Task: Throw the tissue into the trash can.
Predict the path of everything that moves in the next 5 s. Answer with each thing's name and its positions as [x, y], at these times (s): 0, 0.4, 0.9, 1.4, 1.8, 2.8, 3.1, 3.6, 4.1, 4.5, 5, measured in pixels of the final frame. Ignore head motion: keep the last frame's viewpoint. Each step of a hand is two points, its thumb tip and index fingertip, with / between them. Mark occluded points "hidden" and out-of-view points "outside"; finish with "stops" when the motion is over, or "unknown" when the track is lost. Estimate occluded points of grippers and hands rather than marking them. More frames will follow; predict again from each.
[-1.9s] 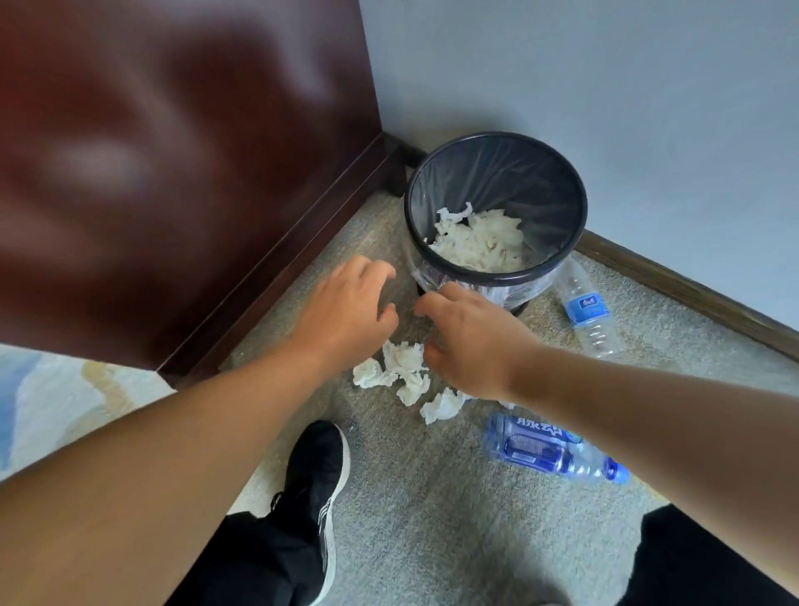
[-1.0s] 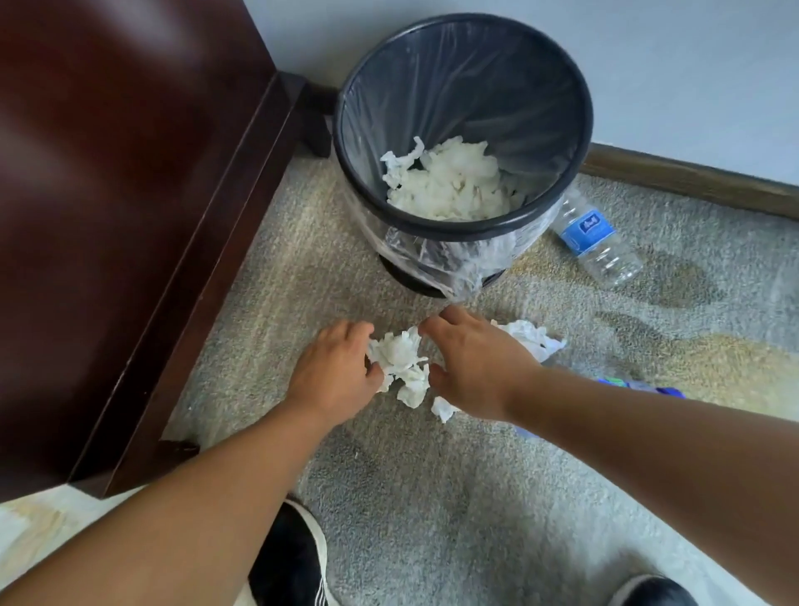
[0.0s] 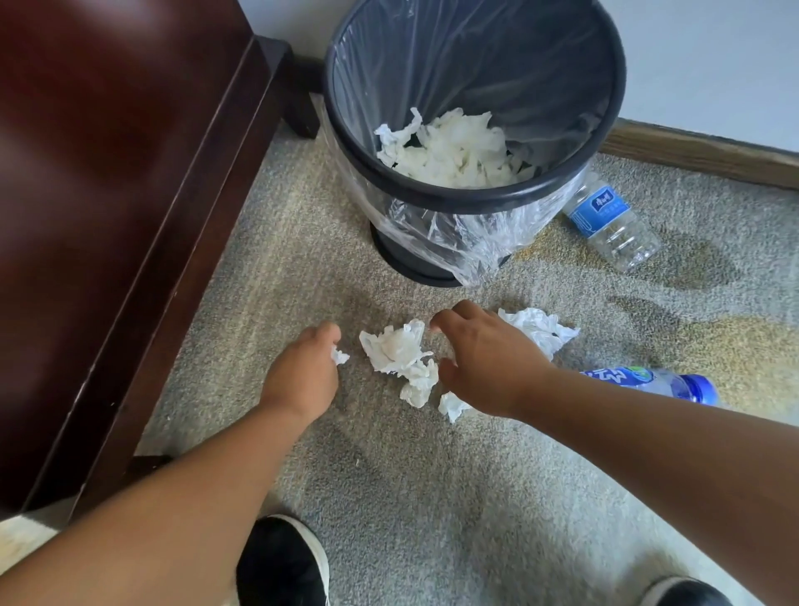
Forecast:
crumpled white tissues: [392, 347] [410, 344] [366, 321] [362, 333] [376, 323] [404, 319] [399, 322] [408, 315] [455, 275] outside [464, 42]
crumpled white tissues: [419, 384] [419, 384] [419, 384] [408, 393] [445, 380] [503, 323] [510, 339] [511, 311] [550, 261] outside [524, 88]
left hand: [324, 356]/[332, 336] [399, 363]/[413, 322] [369, 330]/[370, 308] [371, 339]/[363, 340] [386, 330]/[376, 333] [414, 328]/[406, 329] [408, 330]/[402, 331] [413, 323]/[400, 329] [454, 288]/[436, 307] outside outside
right hand: [439, 354]/[431, 321] [451, 357]/[441, 326] [439, 370]/[432, 339] [422, 383]/[397, 370] [444, 385]/[441, 357] [522, 326]/[498, 296] [514, 359]/[510, 308] [528, 311]/[504, 284] [588, 251]/[561, 254] outside outside

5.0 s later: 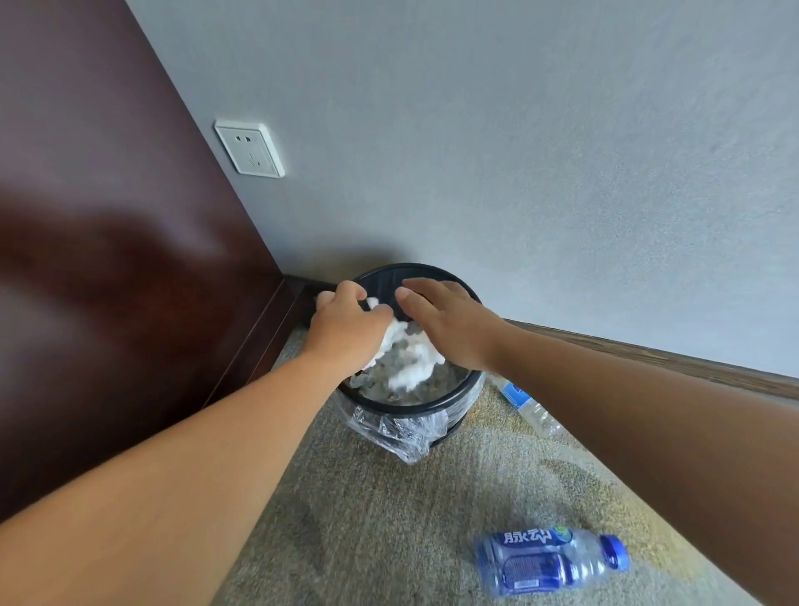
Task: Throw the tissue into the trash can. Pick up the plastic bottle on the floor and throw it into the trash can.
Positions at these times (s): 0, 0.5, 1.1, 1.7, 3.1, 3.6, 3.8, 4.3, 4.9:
wide plastic bottle with dark blue label: [547, 560] [547, 560] [547, 560] [554, 551] [411, 330] [386, 368] stops
clear water bottle with light blue label: [518, 396] [518, 396] [518, 396] [518, 396] [518, 396] [518, 396] [518, 396] [508, 382] [528, 377]
left hand: [382, 304]/[368, 293] [490, 346]/[490, 319] [575, 503]/[564, 463] [576, 592]/[553, 522] [432, 340]/[390, 310] [441, 307]/[416, 258] [446, 321]/[429, 268] [429, 351]/[415, 303] [463, 353]/[451, 307]
right hand: [401, 288]/[403, 278] [513, 323]/[510, 312] [603, 433]/[606, 417] [597, 461]/[599, 439] [575, 336]/[575, 319] [524, 365]/[540, 334] [502, 380]/[519, 346] [493, 403]/[519, 366] [514, 399]/[540, 367]

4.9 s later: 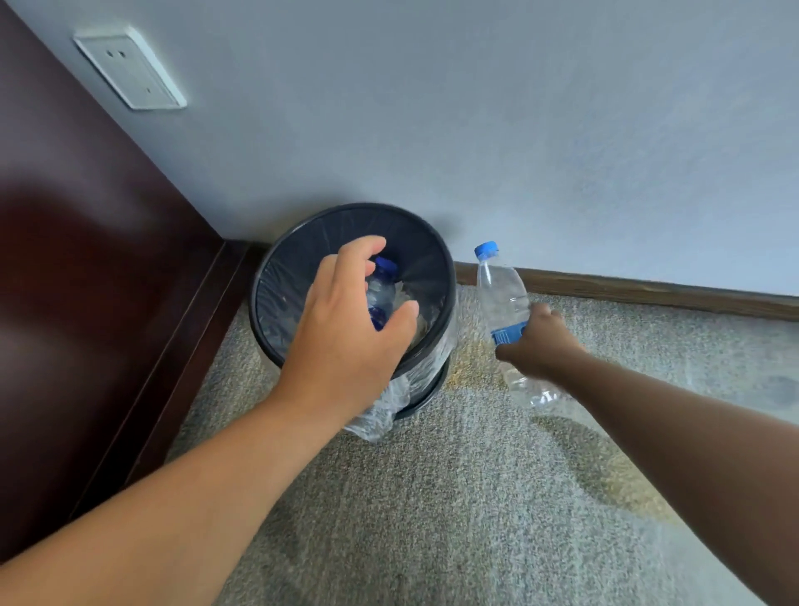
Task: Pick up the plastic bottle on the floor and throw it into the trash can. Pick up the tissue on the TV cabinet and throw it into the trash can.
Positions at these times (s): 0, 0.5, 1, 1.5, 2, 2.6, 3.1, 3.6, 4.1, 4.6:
clear water bottle with light blue label: [511, 327] [463, 158] [370, 245] [356, 297] [358, 287] stops
left hand: [409, 302]/[389, 242] [334, 211]/[288, 137] [260, 253]/[219, 185] [271, 276]/[242, 216] [312, 280]/[294, 229] [143, 84]/outside unknown
right hand: [495, 354]/[524, 315] [435, 215]/[473, 137] [350, 294]/[372, 215] [338, 279]/[359, 233] [351, 258]/[361, 207] outside unknown

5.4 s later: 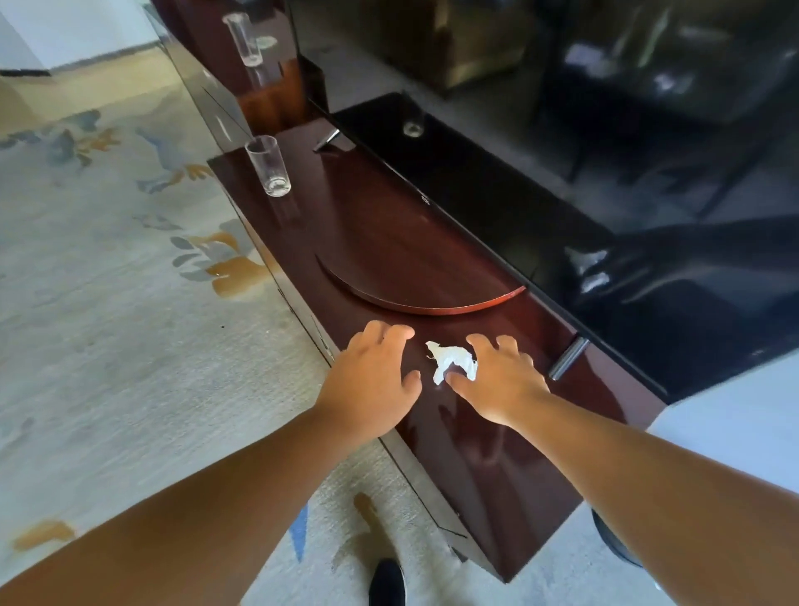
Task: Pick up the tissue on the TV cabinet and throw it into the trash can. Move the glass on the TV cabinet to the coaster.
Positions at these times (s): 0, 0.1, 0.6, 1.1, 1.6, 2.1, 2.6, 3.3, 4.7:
twisted white tissue: [452, 361] [452, 361] [449, 378] [682, 508] outside outside outside hidden hidden
left hand: [417, 367]/[412, 324] [410, 359]/[407, 319] [413, 358]/[414, 320] [651, 491]/[644, 425] outside outside outside outside unknown
right hand: [449, 371]/[471, 337] [443, 362]/[465, 333] [462, 378]/[454, 367] [677, 521]/[686, 514] outside outside outside outside unknown

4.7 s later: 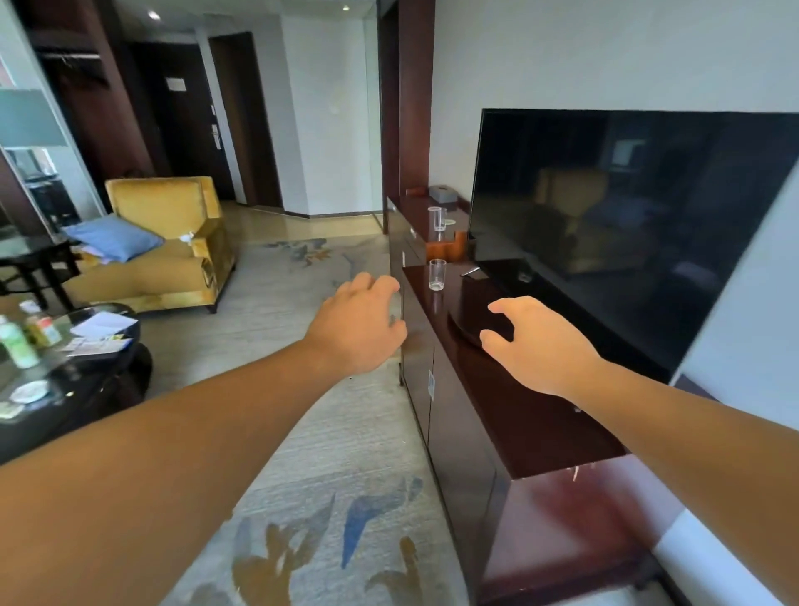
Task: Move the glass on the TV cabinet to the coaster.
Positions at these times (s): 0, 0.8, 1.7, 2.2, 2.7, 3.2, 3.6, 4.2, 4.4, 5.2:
clear drinking glass: [437, 274] [437, 274] [437, 274] [438, 272] [424, 248] [408, 207] [413, 198] [419, 202] [421, 205] [429, 210]
left hand: [402, 313]/[397, 277] [400, 245]/[400, 228] [410, 240]/[412, 233] [411, 256]/[414, 251] [392, 231]/[396, 226] [373, 192]/[375, 187] [390, 185]/[391, 179] [401, 183]/[405, 179] [404, 188]/[409, 185] [417, 194]/[422, 192]
right hand: [479, 326]/[489, 293] [438, 259]/[448, 248] [431, 264]/[450, 261] [426, 271]/[440, 266] [414, 246]/[426, 242] [399, 206]/[410, 201] [406, 197]/[416, 193] [412, 201]/[423, 199] [416, 203]/[426, 202] [421, 208]/[435, 207]

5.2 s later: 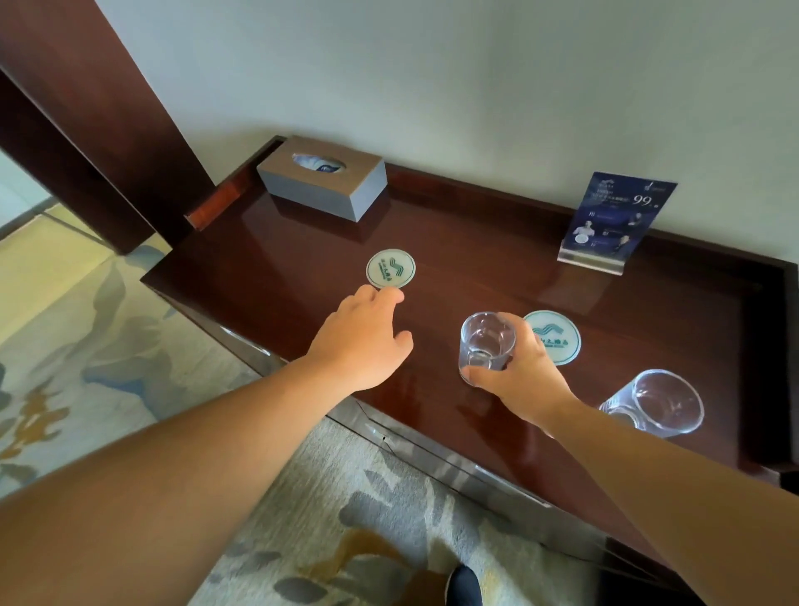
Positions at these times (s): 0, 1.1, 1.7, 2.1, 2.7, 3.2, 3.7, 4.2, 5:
round white coaster with green logo: [391, 269] [391, 269] [391, 272] [399, 249] [440, 231] [486, 250] [490, 254] [459, 226] [439, 207]
round white coaster with green logo: [551, 337] [551, 337] [551, 337] [551, 337] [551, 337] [547, 338] [545, 344] [527, 256] [503, 226]
left hand: [408, 324]/[401, 288] [379, 258]/[390, 233] [397, 276]/[394, 247] [399, 230]/[402, 234] [444, 212]/[445, 216] [491, 230]/[491, 236] [496, 235]/[496, 239] [456, 207]/[464, 213] [425, 192]/[441, 188]
right hand: [463, 370]/[492, 315] [496, 209]/[499, 218] [505, 220]/[504, 225] [513, 228]/[513, 231] [538, 271]/[542, 272] [548, 324]/[563, 307] [551, 338]/[567, 314] [543, 249]/[547, 245] [524, 217]/[517, 212]

